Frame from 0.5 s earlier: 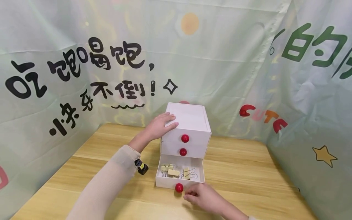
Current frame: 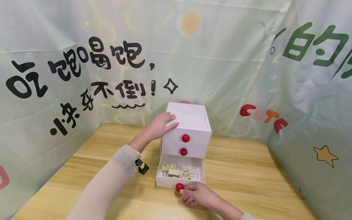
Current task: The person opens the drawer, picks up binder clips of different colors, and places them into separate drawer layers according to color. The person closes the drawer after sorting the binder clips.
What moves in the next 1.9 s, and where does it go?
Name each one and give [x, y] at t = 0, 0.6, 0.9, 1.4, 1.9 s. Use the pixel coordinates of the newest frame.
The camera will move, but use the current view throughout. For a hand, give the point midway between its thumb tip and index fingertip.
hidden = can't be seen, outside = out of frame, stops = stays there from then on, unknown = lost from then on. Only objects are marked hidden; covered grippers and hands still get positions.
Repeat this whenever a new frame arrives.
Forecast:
white drawer with red knob: [180, 175] [181, 174] [181, 174] [183, 167] [182, 163]
right hand: [183, 197] [181, 189] [181, 187] [183, 177] [182, 171]

